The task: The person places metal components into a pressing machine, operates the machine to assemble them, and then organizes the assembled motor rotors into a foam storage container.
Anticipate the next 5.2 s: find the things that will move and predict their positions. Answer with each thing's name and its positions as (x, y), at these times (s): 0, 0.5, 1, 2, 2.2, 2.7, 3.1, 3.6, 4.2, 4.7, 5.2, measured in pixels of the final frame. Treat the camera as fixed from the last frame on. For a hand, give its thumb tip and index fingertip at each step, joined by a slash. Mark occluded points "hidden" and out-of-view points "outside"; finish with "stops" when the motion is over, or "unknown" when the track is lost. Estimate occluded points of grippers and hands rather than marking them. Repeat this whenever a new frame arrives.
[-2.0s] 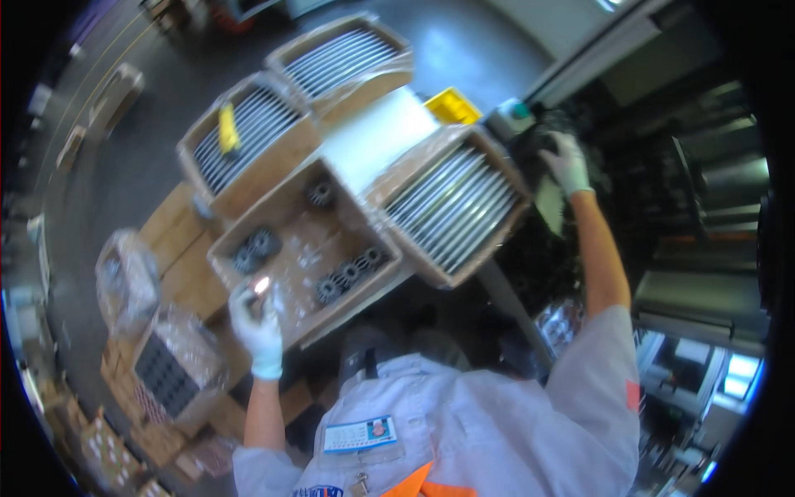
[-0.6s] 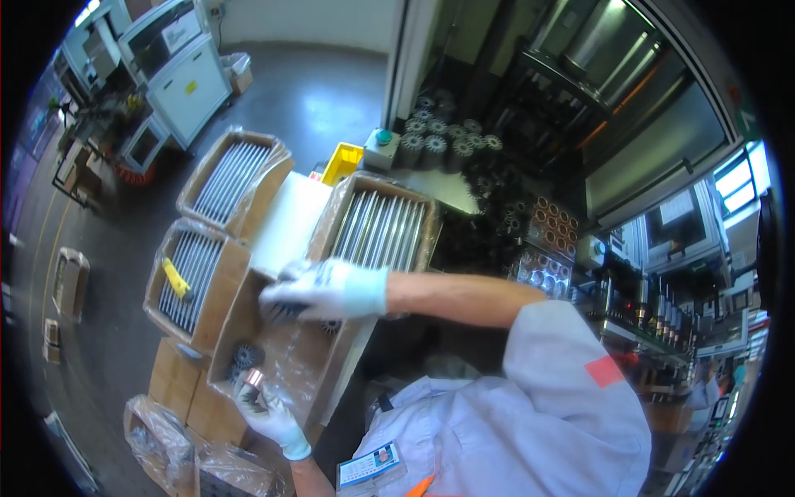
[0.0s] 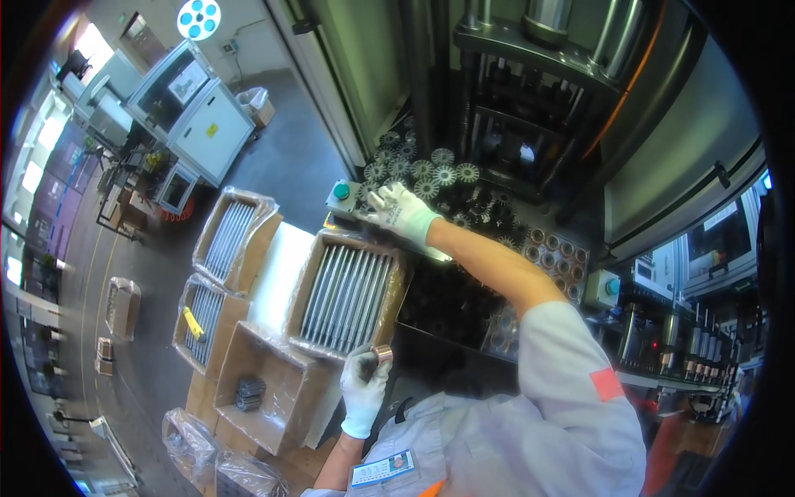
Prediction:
copper commutator ring: (383, 354) (426, 267) (457, 196) hidden hidden (498, 154) (503, 153) hidden hidden hidden hidden
slotted steel rotor core: hidden (396, 208) (396, 208) (396, 208) (396, 208) (396, 208) (396, 208) (397, 215) (418, 196) (477, 150) (523, 107)
assembled motor rotor: hidden (516, 158) (510, 147) (638, 315) (629, 330) stops
black plastic spoked end cap: hidden hidden hidden hidden hidden hidden (455, 232) (464, 235) (517, 128) (515, 137) (514, 139)
left hand: (388, 362)/(377, 358) (424, 280)/(424, 273) (449, 208)/(443, 201) (488, 150)/(481, 141) (495, 163)/(486, 148) (491, 172)/(493, 153) (331, 206)/(336, 189) (388, 232)/(395, 214) (407, 222)/(399, 202) (466, 170)/(456, 150) (515, 119)/(514, 101)
right hand: (381, 218)/(362, 213) (497, 156)/(533, 144) (499, 138)/(517, 135) (641, 316)/(660, 309) (627, 323)/(643, 311) (511, 291)/(515, 271) (453, 249)/(456, 228) (471, 258)/(462, 240) (528, 138)/(528, 123) (525, 134)/(531, 121) (502, 253)/(501, 238)

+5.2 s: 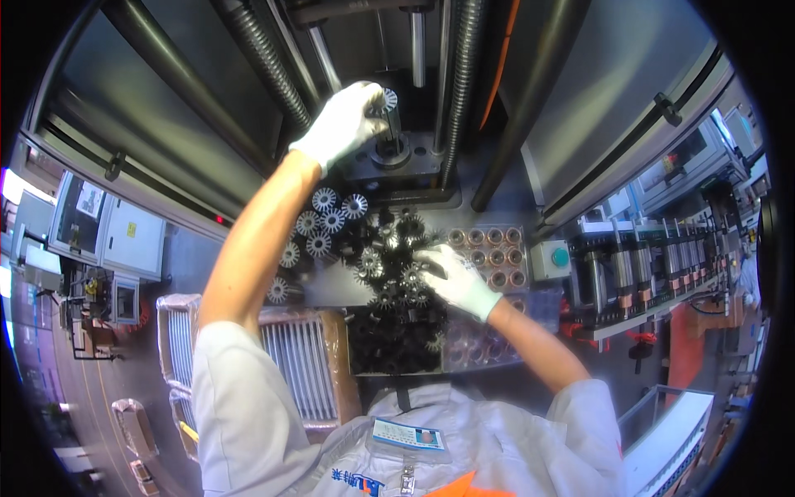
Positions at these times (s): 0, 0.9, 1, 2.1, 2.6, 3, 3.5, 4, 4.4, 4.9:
slotted steel rotor core: (385, 109) (390, 143) (390, 143) (390, 143) (390, 143) (390, 143) (390, 143) (390, 143) (390, 143) hidden
black plastic spoked end cap: (416, 276) (382, 253) (376, 257) (393, 126) (383, 136) (389, 136) (398, 136) (398, 136) (398, 136) hidden
steel shaft: hidden hidden hidden (279, 343) (328, 170) (333, 51) (338, 34) (360, 53) (360, 53) hidden
left hand: (383, 125)/(374, 106) (370, 191)/(359, 154) (334, 246)/(324, 226) (290, 362)/(292, 359) (344, 202)/(346, 192) (363, 59)/(354, 89) (356, 33)/(360, 41) (420, 347)/(424, 326) (479, 323)/(481, 307) (455, 306)/(453, 298)
right hand: (424, 274)/(418, 256) (384, 254)/(389, 246) (386, 253)/(389, 246) (404, 120)/(391, 112) (408, 145)/(384, 124) (460, 271)/(451, 252) (550, 287)/(552, 266) (555, 266)/(549, 249) (564, 295)/(569, 276) (629, 337)/(633, 323)

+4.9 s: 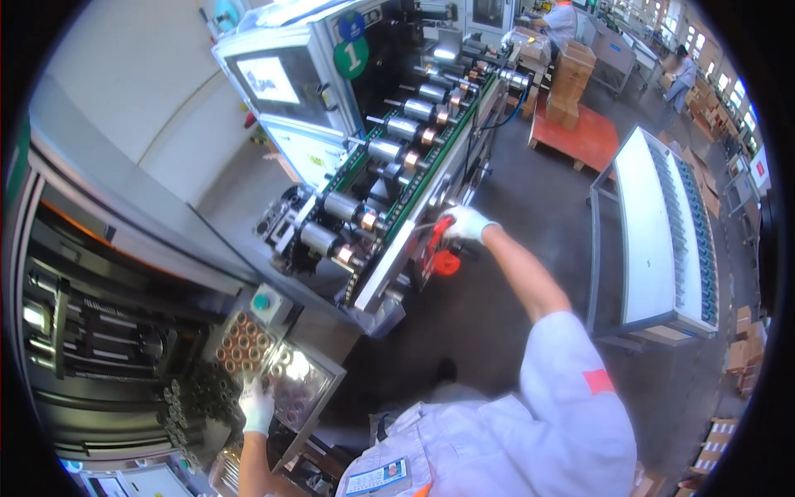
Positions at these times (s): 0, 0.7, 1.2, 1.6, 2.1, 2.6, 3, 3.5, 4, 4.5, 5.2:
copper commutator ring: hidden (311, 261) (394, 194) (442, 182) (457, 214) (430, 392) (411, 415) (322, 449) (268, 442) (245, 461) (180, 384)
red air blow gun: (443, 225) (552, 152) (554, 99) (547, 62) (554, 96) (506, 169) (448, 223) (341, 290) stops
assembled motor rotor: hidden hidden hidden hidden hidden hidden hidden hidden hidden (164, 333) (187, 373)
left hand: (270, 385)/(263, 382) (308, 269)/(311, 266) (395, 194)/(390, 201) (442, 177)/(442, 190) (461, 211)/(451, 220) (430, 399)/(429, 392) (415, 421)/(408, 409) (324, 460)/(324, 448) (265, 452)/(271, 444) (242, 467)/(245, 457) (179, 385)/(179, 387)
right hand: (445, 238)/(440, 223) (545, 159)/(551, 156) (550, 105)/(552, 105) (541, 65)/(547, 70) (550, 103)/(549, 104) (501, 183)/(494, 173) (452, 222)/(442, 210) (352, 265)/(344, 250) (215, 383)/(201, 361) (166, 347)/(166, 318) (188, 392)/(196, 380)

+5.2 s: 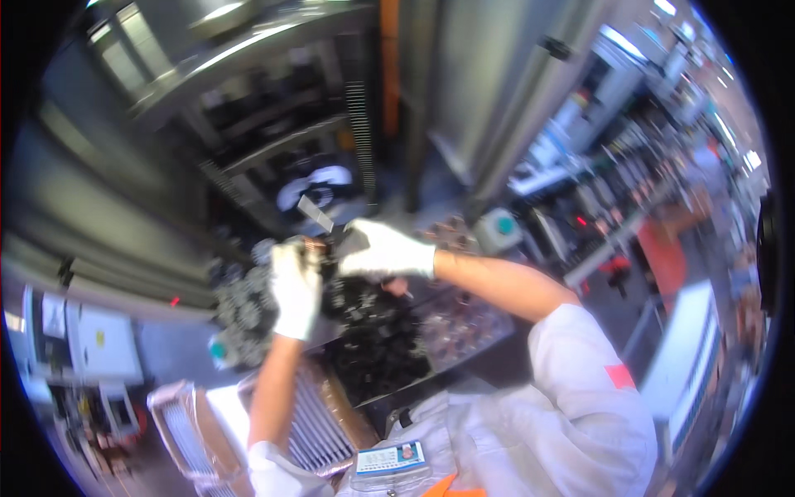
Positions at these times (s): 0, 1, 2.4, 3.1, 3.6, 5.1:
slotted steel rotor core: (248, 352) hidden (257, 349) (265, 343) (280, 222) (300, 183)
assembled motor rotor: (350, 244) (562, 210) (549, 223) stops
black plastic spoked end cap: hidden hidden (356, 290) (298, 154) (308, 179) hidden
left hand: (310, 251)/(305, 252) (321, 206)/(306, 195) (259, 364)/(249, 347) (278, 362)/(258, 356) (282, 245)/(261, 235) (295, 389)/(281, 384)
right hand: (346, 270)/(348, 258) (551, 218)/(556, 212) (367, 289)/(357, 284) (313, 151)/(301, 139) (327, 183)/(322, 168) (349, 237)/(337, 223)

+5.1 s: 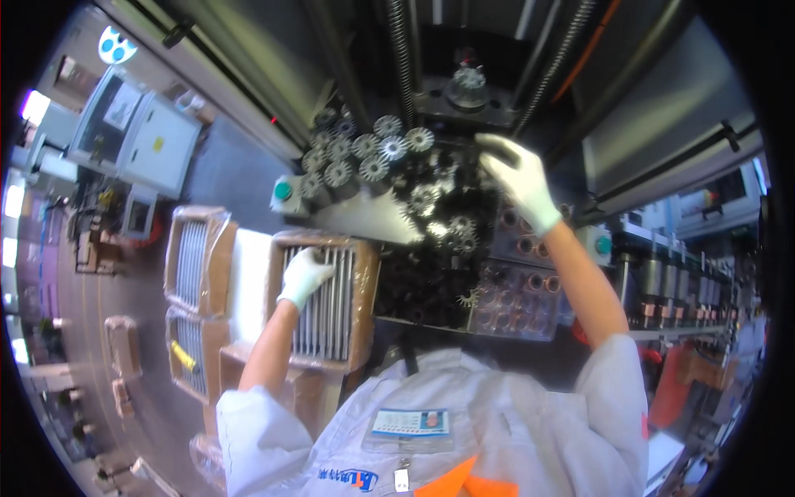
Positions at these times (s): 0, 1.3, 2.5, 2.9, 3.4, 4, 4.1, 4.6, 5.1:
black plastic spoked end cap: (484, 154) (476, 76) (476, 76) hidden hidden hidden hidden hidden hidden
steel shaft: (317, 292) outside (531, 21) hidden hidden hidden hidden hidden hidden
pair of assembled motor rotors: hidden hidden hidden hidden (742, 320) (742, 320) (742, 320) (731, 299) (744, 306)
left hand: (331, 269)/(320, 258) (492, 4)/(489, 4) (560, 398)/(562, 382) (600, 440)/(601, 440) (667, 436)/(666, 432) (736, 335)/(731, 320) (737, 316)/(731, 302) (726, 289)/(715, 285) (737, 300)/(733, 299)
right hand: (485, 159)/(479, 141) (561, 264)/(560, 244) (612, 353)/(618, 339) (626, 432)/(630, 423) (631, 447)/(629, 443) (721, 372)/(720, 364) (734, 355)/(734, 345) (739, 295)/(735, 288) (742, 294)/(738, 293)

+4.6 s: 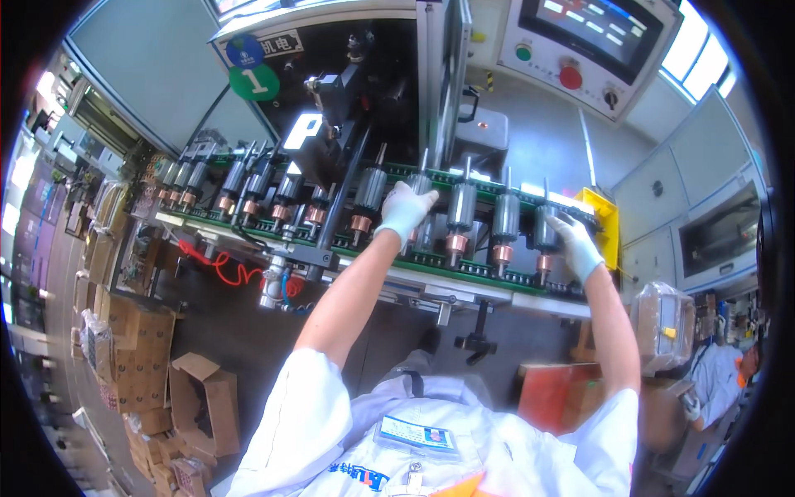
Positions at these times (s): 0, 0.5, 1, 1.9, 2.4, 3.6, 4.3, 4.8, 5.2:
pair of assembled motor rotors: (440, 201) (474, 200) (516, 217) outside outside outside outside outside outside
pair of assembled motor rotors: (527, 224) (539, 225) (548, 227) (413, 491) outside outside outside outside outside
left hand: (438, 194)/(405, 193) (451, 196)/(458, 205) (537, 229)/(525, 216) outside/(391, 485) outside outside outside outside outside
right hand: (550, 218)/(550, 215) (550, 208)/(538, 211) (549, 214)/(536, 209) outside/(400, 488) outside outside outside outside outside

